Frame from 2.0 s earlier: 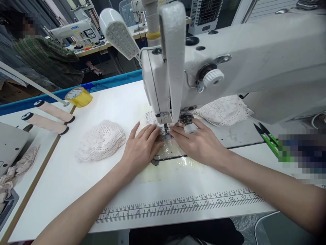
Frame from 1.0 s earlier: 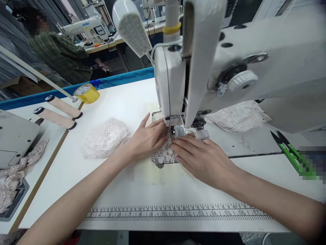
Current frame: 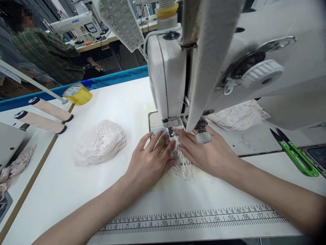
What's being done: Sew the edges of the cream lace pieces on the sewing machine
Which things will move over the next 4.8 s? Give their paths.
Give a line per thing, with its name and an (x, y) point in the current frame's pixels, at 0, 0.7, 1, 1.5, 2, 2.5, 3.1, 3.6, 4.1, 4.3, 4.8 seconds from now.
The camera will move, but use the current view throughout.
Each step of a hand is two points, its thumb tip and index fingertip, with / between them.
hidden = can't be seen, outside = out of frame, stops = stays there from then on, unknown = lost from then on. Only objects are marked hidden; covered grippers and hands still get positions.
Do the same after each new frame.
cream lace piece: (181, 158) (176, 148) (177, 149) (176, 153) (176, 148) (171, 145) (169, 139) (166, 133) (162, 126) (162, 124) (152, 137)
left hand: (175, 156)/(175, 141) (175, 172)/(174, 162) (170, 161)/(174, 150) (167, 161)/(173, 149) (168, 156)/(174, 145) (168, 155)/(174, 145) (172, 158)/(175, 146) (173, 158)/(172, 144) (172, 150)/(171, 134) (172, 149)/(170, 133) (173, 161)/(174, 153)
right hand: (184, 142)/(184, 144) (182, 163)/(179, 153) (185, 154)/(177, 154) (185, 157)/(177, 158) (188, 148)/(176, 151) (186, 148)/(175, 149) (186, 147)/(176, 147) (181, 147)/(176, 144) (178, 144)/(175, 136) (180, 143)/(180, 138) (188, 136)/(189, 136)

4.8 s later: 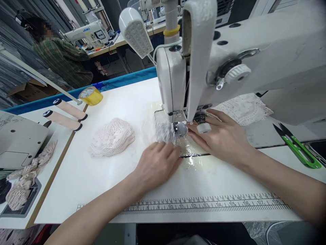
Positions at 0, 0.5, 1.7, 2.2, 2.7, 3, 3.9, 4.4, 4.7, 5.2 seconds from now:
cream lace piece: (159, 131) (173, 168) (173, 153) (171, 154) (172, 156) (174, 158) (170, 143) (166, 138) stops
left hand: (178, 153)/(179, 145) (172, 146)/(169, 149) (168, 151)/(169, 153) (166, 149)/(173, 149) (173, 152)/(175, 150) (173, 153)/(181, 148) (181, 158)/(184, 146) (179, 150)/(183, 138) stops
right hand: (192, 130)/(192, 131) (180, 152)/(178, 143) (181, 147)/(182, 148) (185, 148)/(179, 148) (186, 149)/(183, 152) (194, 161)/(185, 163) (182, 134)/(183, 137) (189, 139)/(183, 137) (188, 138)/(183, 135) (188, 139)/(183, 134)

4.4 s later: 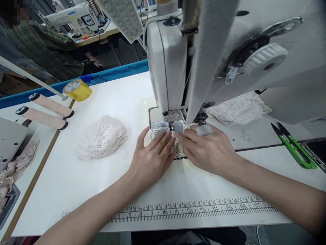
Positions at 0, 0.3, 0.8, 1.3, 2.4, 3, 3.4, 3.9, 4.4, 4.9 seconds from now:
cream lace piece: (160, 139) (161, 137) (162, 137) (160, 134) (164, 135) (168, 132) (166, 133) (164, 132) (165, 133) (160, 134)
left hand: (175, 152)/(179, 139) (175, 150)/(178, 137) (176, 151)/(177, 137) (175, 149)/(176, 135) (150, 141)/(159, 141) (169, 141)/(167, 148) (166, 145)/(171, 140) (165, 138)/(174, 134) (169, 147)/(175, 142) (168, 151)/(175, 144)
right hand: (185, 139)/(179, 137) (184, 139)/(179, 135) (184, 139)/(179, 133) (183, 137)/(178, 131) (180, 138)/(172, 139) (183, 140)/(174, 137) (183, 139)/(176, 139) (178, 134)/(175, 133) (182, 141)/(178, 143) (186, 140)/(178, 144)

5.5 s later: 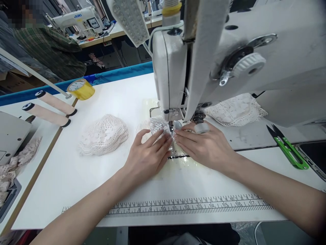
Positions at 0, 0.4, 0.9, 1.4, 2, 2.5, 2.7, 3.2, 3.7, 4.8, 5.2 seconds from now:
cream lace piece: (159, 130) (159, 129) (157, 129) (160, 126) (178, 139) (177, 137) (178, 137) (180, 131) (183, 130) (181, 129) (179, 127)
left hand: (169, 147)/(174, 139) (171, 148)/(174, 139) (172, 145)/(173, 136) (161, 137)/(165, 127) (159, 140)/(171, 134) (169, 150)/(177, 139) (173, 151)/(178, 139) (170, 151)/(177, 139) (172, 154)/(178, 143) (169, 148)/(174, 138) (168, 142)/(171, 132)
right hand: (179, 138)/(176, 136) (179, 140)/(176, 136) (177, 138)/(177, 135) (176, 144)/(169, 139) (180, 147)/(173, 147) (183, 134)/(180, 129) (186, 133)/(179, 130) (188, 139)/(177, 137) (189, 142)/(178, 144) (188, 139)/(178, 140) (190, 136)/(177, 135)

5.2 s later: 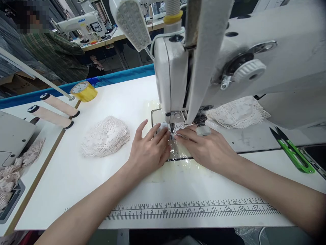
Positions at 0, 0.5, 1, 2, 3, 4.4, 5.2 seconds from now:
cream lace piece: (180, 129) (184, 132) (185, 138) (121, 236) (94, 133) (106, 135) (104, 135)
left hand: (169, 144)/(173, 134) (168, 140)/(171, 128) (172, 152)/(177, 139) (118, 209)/(121, 203) (77, 115)/(84, 116) (88, 124)/(90, 122) (110, 146)/(119, 135)
right hand: (191, 138)/(178, 137) (189, 138)/(178, 133) (182, 150)/(178, 150) (148, 200)/(115, 212) (94, 120)/(100, 122) (117, 118)/(115, 119) (152, 150)/(150, 149)

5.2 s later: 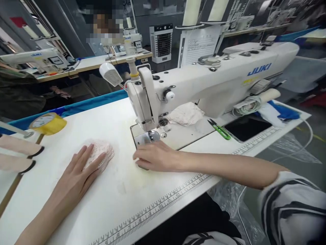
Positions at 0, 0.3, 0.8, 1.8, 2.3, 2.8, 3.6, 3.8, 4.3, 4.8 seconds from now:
cream lace piece: (185, 114) (185, 114) (171, 147) (159, 169) (159, 170) (159, 171) (160, 173) (161, 174) (165, 173) (164, 161)
left hand: (95, 170)/(104, 154) (102, 171)/(110, 155) (151, 160)/(149, 160) (149, 153)/(150, 160) (149, 155)/(150, 162) (149, 158)/(155, 152) (151, 160)/(157, 159) (153, 160)/(158, 159) (154, 160)/(159, 161) (154, 157)/(158, 151)
right hand: (138, 157)/(136, 158) (183, 126)/(184, 127) (169, 166)/(171, 175) (158, 153)/(155, 151) (160, 154)/(155, 154) (163, 159)/(162, 163) (166, 162)/(168, 167) (165, 162)/(168, 167) (163, 158)/(166, 162) (155, 140)/(156, 142)

